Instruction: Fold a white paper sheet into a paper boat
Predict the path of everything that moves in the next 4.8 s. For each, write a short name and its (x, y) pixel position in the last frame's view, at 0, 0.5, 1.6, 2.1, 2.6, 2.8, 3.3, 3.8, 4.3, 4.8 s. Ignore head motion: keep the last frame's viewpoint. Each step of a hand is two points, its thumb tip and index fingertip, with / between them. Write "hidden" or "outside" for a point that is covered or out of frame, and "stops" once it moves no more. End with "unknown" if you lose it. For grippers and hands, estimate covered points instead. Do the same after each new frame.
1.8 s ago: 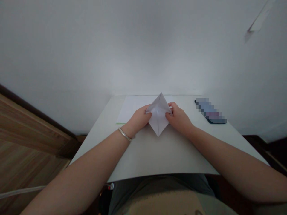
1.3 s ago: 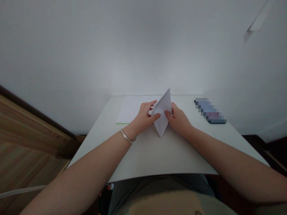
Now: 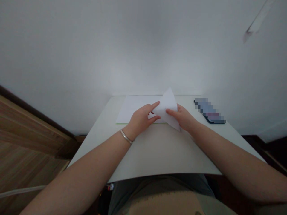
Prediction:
folded white paper: (167, 108) (162, 103) (161, 112) (163, 113) (165, 114) (165, 113) (166, 115) (163, 113) (160, 116) (160, 119)
right hand: (165, 111)/(164, 107) (163, 113)/(162, 114) (167, 112)/(161, 106) (165, 114)/(164, 110) (165, 113)/(167, 111) (165, 112)/(165, 111) (163, 112)/(166, 106) (165, 111)/(164, 109) (168, 114)/(168, 112) (169, 118)/(167, 114)

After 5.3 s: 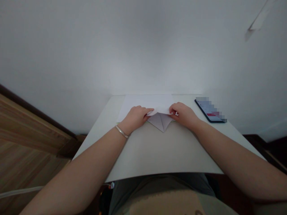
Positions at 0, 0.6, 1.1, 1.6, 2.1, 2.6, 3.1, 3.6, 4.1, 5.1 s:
left hand: (148, 116)/(153, 110) (150, 112)/(154, 109) (145, 113)/(153, 110) (146, 114)/(154, 112) (146, 115)/(153, 111) (146, 115)/(152, 111) (146, 116)/(150, 113) (147, 117)/(142, 119) (154, 118)/(154, 111) (155, 116)/(158, 108)
right hand: (170, 115)/(171, 114) (168, 113)/(169, 111) (173, 115)/(172, 116) (173, 115)/(165, 112) (163, 122)/(155, 120) (165, 127)/(154, 123) (161, 125)/(155, 122) (161, 124)/(155, 121) (160, 124)/(154, 120) (161, 121)/(160, 113)

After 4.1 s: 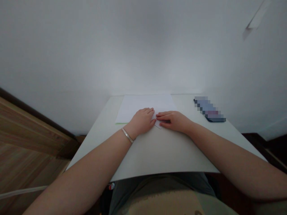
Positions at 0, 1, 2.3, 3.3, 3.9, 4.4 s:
left hand: (155, 119)/(155, 112) (155, 116)/(159, 109) (156, 118)/(157, 109) (157, 118)/(157, 109) (152, 123)/(150, 118) (151, 124)/(146, 124)
right hand: (160, 124)/(155, 120) (161, 122)/(160, 114) (167, 119)/(162, 117) (160, 119)/(158, 115) stops

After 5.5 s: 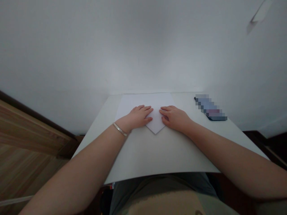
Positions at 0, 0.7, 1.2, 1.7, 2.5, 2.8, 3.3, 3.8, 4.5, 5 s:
folded white paper: (156, 119) (156, 119) (157, 119) (158, 120) (157, 121) (156, 121) (158, 120) (161, 127) stops
left hand: (151, 118)/(152, 109) (147, 125)/(142, 119) (148, 124)/(142, 120) (155, 124)/(155, 112) (159, 133)/(158, 113) (158, 131)/(159, 114) (157, 120)/(160, 115) (156, 125)/(158, 123) (155, 126)/(151, 126) (156, 124)/(150, 125)
right hand: (162, 117)/(159, 113) (170, 117)/(166, 117) (168, 123)/(169, 119) (162, 127)/(155, 118) (160, 127)/(157, 126) (162, 125)/(158, 126) (163, 119)/(159, 119) (165, 124)/(163, 124) (167, 126)/(169, 127) (171, 124)/(171, 124)

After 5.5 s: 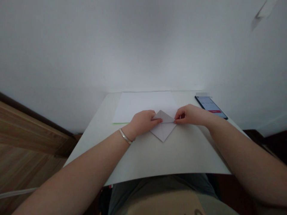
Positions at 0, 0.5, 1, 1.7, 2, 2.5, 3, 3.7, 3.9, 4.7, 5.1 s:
left hand: (162, 120)/(155, 121) (162, 119)/(156, 121) (162, 120)/(156, 121) (156, 122)/(150, 125) (152, 123)/(148, 124) (150, 123)/(146, 125) (149, 123)/(143, 125) (149, 121)/(148, 120) (157, 119)/(153, 114) (155, 121)/(159, 104) (163, 124)/(162, 108)
right hand: (176, 122)/(176, 123) (177, 125)/(178, 125) (177, 119)/(178, 120) (164, 119)/(167, 123) (164, 118)/(168, 121) (163, 118)/(167, 120) (164, 118)/(167, 120) (164, 118)/(167, 120) (162, 117)/(165, 119) (163, 118)/(163, 110) (161, 117)/(162, 107)

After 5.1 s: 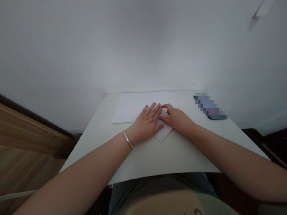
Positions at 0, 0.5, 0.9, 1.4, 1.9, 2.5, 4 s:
left hand: (163, 125)/(162, 109) (163, 126)/(165, 112) (163, 126)/(164, 113) (163, 125)/(167, 115) (164, 128)/(172, 120) (164, 129)/(174, 122) (164, 129)/(173, 124)
right hand: (161, 117)/(162, 108) (167, 121)/(168, 115) (171, 121)/(173, 120) (174, 123)/(175, 124) (175, 125)/(177, 125) (174, 123)/(176, 123) (174, 125)/(177, 122)

